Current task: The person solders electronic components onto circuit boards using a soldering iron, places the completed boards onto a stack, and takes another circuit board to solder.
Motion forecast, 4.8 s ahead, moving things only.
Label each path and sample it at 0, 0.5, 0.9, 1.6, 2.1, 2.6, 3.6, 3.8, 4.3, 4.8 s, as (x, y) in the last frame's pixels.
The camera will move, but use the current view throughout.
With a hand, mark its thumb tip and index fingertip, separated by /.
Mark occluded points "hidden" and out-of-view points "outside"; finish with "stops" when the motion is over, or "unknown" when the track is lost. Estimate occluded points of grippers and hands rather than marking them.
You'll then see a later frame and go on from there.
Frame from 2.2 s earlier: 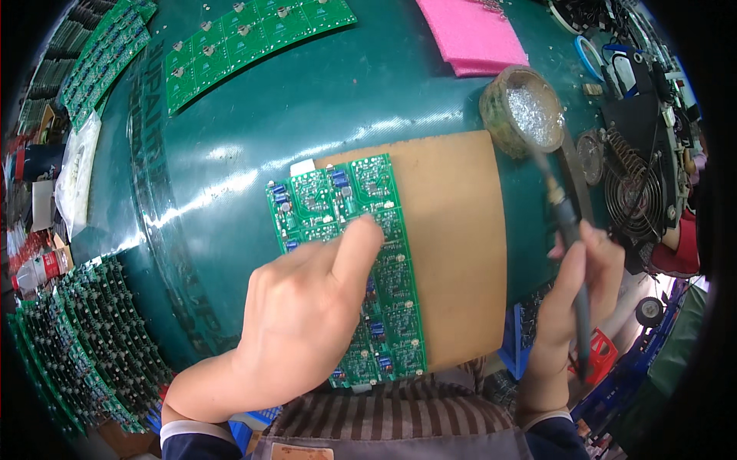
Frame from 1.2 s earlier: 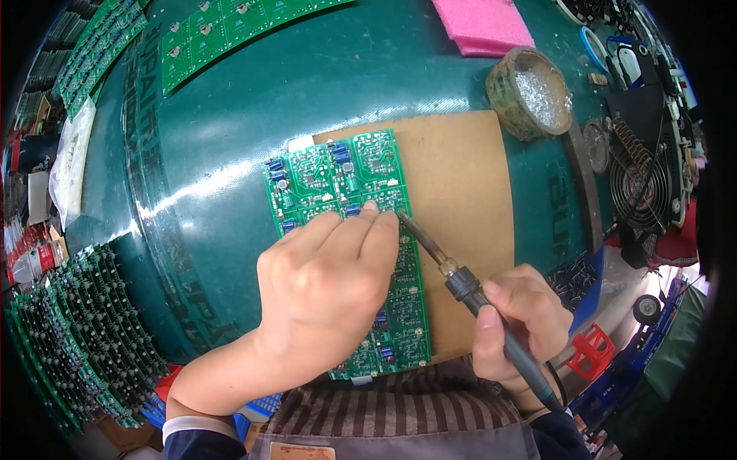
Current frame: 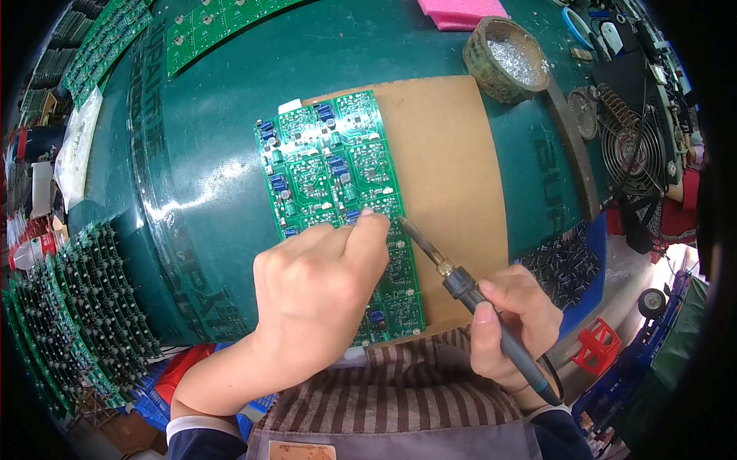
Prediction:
soldering iron: (474, 299) (470, 304) (470, 304) (474, 342) (472, 346) (467, 349) (466, 373) (468, 375) (462, 376) (529, 310)
left hand: (369, 239)/(373, 232) (373, 244)/(377, 234) (376, 240)/(382, 232) (384, 286)/(386, 283) (387, 282)/(394, 275) (379, 283)/(388, 279) (390, 313)/(391, 324) (389, 312)/(389, 324) (391, 313)/(396, 318) (389, 324)/(395, 321)
right hand: (472, 308)/(485, 287) (469, 313)/(482, 293) (469, 311)/(483, 289) (476, 348)/(489, 333) (470, 350)/(483, 333) (466, 353)/(477, 338) (464, 376)/(475, 366) (464, 376)/(476, 366) (460, 378)/(471, 367) (532, 309)/(545, 294)

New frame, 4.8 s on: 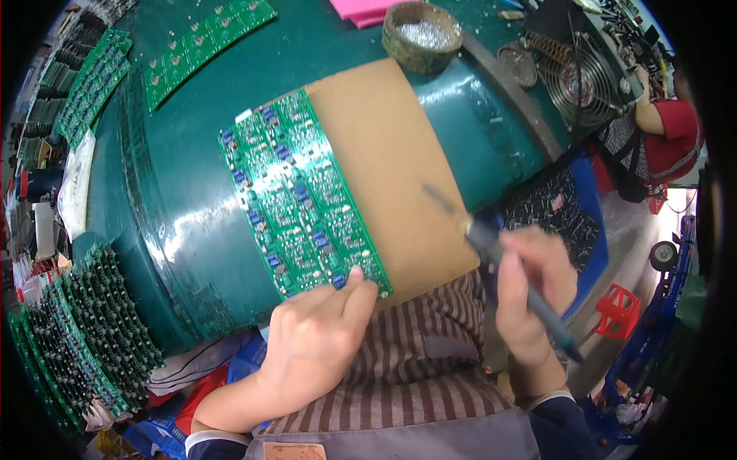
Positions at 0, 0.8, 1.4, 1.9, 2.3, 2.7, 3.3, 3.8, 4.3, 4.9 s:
soldering iron: (497, 255) (339, 165) (340, 161) (329, 162) (329, 163) (330, 163) (358, 215) (355, 219) (352, 219) (519, 106)
green circuit board panel: (301, 195) (286, 188) (283, 187) (285, 188) (287, 189) (286, 189) (288, 193) (297, 198) (295, 197) (290, 195)
left hand: (361, 297)/(365, 292) (246, 160)/(241, 150) (257, 161)/(250, 144) (258, 160)/(251, 145) (261, 160)/(254, 144) (262, 160)/(253, 143) (270, 204)/(262, 189) (277, 206)/(270, 194) (276, 200)/(269, 188) (254, 208)/(255, 200)
right hand: (501, 255)/(509, 235) (339, 170)/(344, 153) (339, 164)/(349, 150) (331, 165)/(333, 152) (331, 167)/(335, 153) (331, 167)/(336, 149) (364, 221)/(362, 198) (357, 226)/(357, 202) (354, 226)/(356, 205) (517, 100)/(518, 90)

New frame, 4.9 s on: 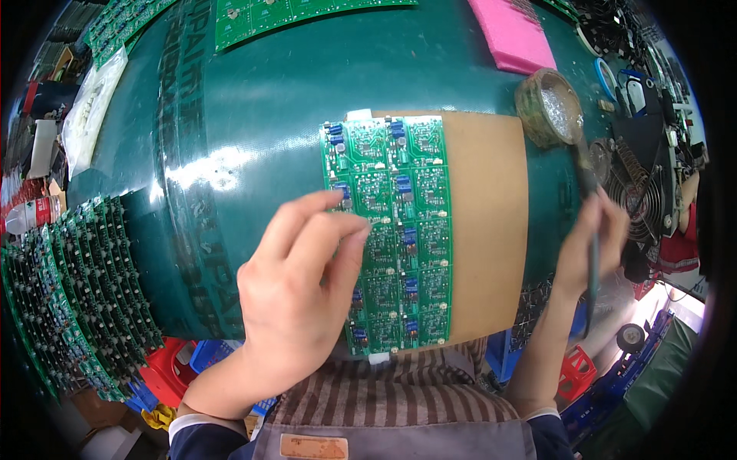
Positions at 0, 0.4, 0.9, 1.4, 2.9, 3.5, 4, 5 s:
soldering iron: (591, 207) (472, 319) (455, 326) hidden (455, 361) (449, 362) (447, 362) (446, 389)
left hand: (342, 230)/(347, 223) (358, 262)/(359, 258) (363, 260)/(366, 251) (371, 262)/(371, 256) (362, 300)/(366, 297) (370, 301)/(372, 299) (368, 302)/(372, 295) (370, 338)/(371, 337)
right hand: (592, 202)/(596, 193) (482, 326)/(498, 308) (458, 329)/(471, 316) unknown

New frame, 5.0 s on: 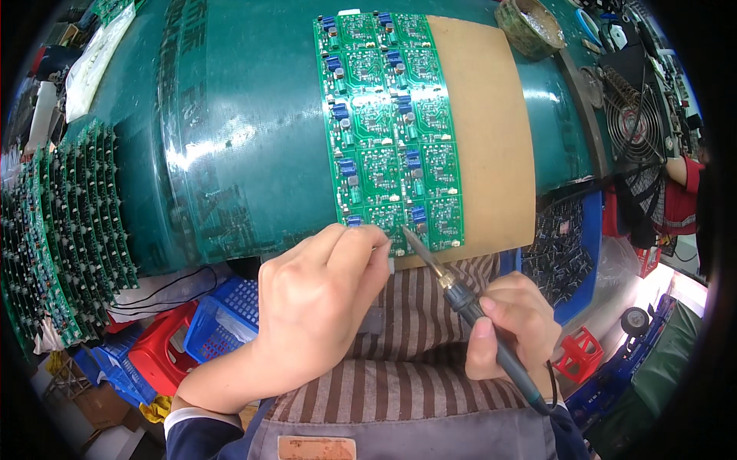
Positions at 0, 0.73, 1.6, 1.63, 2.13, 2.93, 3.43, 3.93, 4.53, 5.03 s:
soldering iron: (472, 314) (465, 314) (573, 82) (563, 78) outside (592, 113) (594, 124) (589, 130) (596, 122) (603, 159)
green circuit board panel: (394, 127) (393, 126) (389, 123) (388, 123) (429, 118) (459, 197) (458, 196) (457, 203) (474, 208) (410, 134)
left hand: (372, 249)/(373, 242) (376, 245)/(375, 243) (371, 248)/(361, 215) (362, 242)/(339, 199) (362, 245)/(357, 185) (301, 244)/(320, 223) (315, 252)/(331, 210) (295, 228)/(305, 195) (311, 236)/(323, 214) (250, 260)/(242, 242)
right hand: (472, 318)/(486, 304) (467, 321)/(480, 306) (569, 82)/(570, 69) (557, 81)/(555, 62) (470, 44)/outside (548, 147)/(585, 136) (547, 146)/(583, 138) (543, 149)/(577, 140) (558, 156)/(586, 147) (545, 232)/(572, 151)

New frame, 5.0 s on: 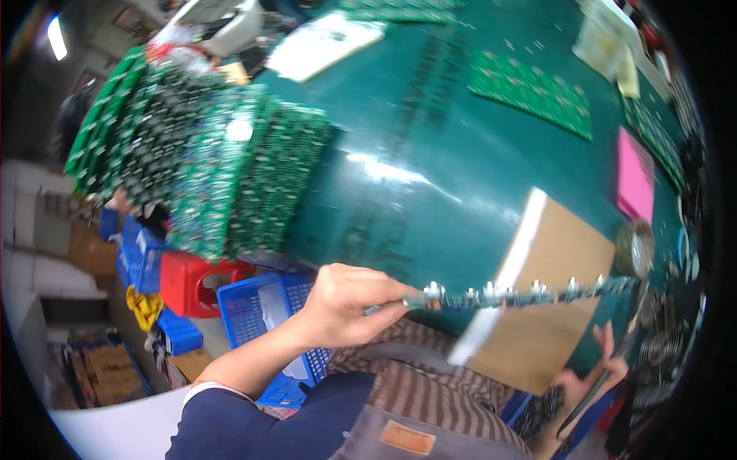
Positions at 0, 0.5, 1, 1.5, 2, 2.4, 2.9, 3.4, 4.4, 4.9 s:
soldering iron: (616, 359) (562, 345) (672, 344) (623, 152) (574, 179) (605, 125) (593, 123) (617, 139) (561, 291) (576, 230)
green circuit board panel: (524, 297) (196, 163) (216, 169) (202, 141) stops
green circuit board panel: (534, 92) (534, 92) (534, 92) (534, 92) (534, 92) (534, 92) (515, 114) (514, 133) (470, 269) (509, 280)
brown cardboard pad: (539, 293) (535, 289) (587, 292) (497, 186) (465, 130) (525, 67) (521, 75) (523, 66) (478, 320) (542, 306)
left hand: (397, 306)/(405, 296) (181, 246)/(179, 264) (176, 242)/(171, 247) (427, 295)/(421, 232) (393, 142)/(394, 126) (474, 62)/(454, 38) (475, 73)/(459, 54) (452, 83)/(446, 68) (402, 310)/(386, 321) (486, 345)/(480, 360)
right hand: (552, 387)/(602, 344) (526, 376)/(548, 361) (645, 379)/(657, 349) (558, 176)/(611, 164) (540, 184)/(565, 178) (586, 109)/(604, 106) (576, 110)/(593, 103) (583, 120)/(610, 114) (563, 295)/(552, 276) (572, 246)/(569, 231)

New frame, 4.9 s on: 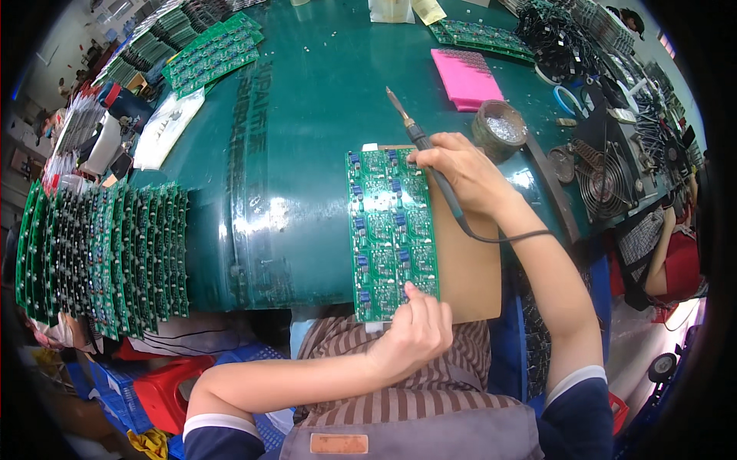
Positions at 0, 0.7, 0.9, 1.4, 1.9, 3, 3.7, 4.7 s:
soldering iron: (428, 155) (464, 202) (480, 198) (486, 200) (473, 207) (553, 184) (478, 241) (472, 246)
green circuit board panel: (393, 233) (391, 222) (391, 222) (389, 224) (391, 223) (394, 219) (389, 225) (387, 227)
left hand: (411, 301)/(415, 316) (405, 237)/(415, 236) (403, 236)/(406, 235) (397, 179)/(396, 169) (400, 181)/(401, 171) (404, 176)/(409, 169) (403, 212)/(404, 205) (403, 213)/(408, 205)
right hand: (436, 170)/(420, 160) (415, 243)/(439, 216) (428, 229)/(458, 209) (486, 202)/(486, 181) (470, 215)/(477, 195) (540, 191)/(548, 177) (475, 246)/(482, 231) (474, 254)/(480, 231)

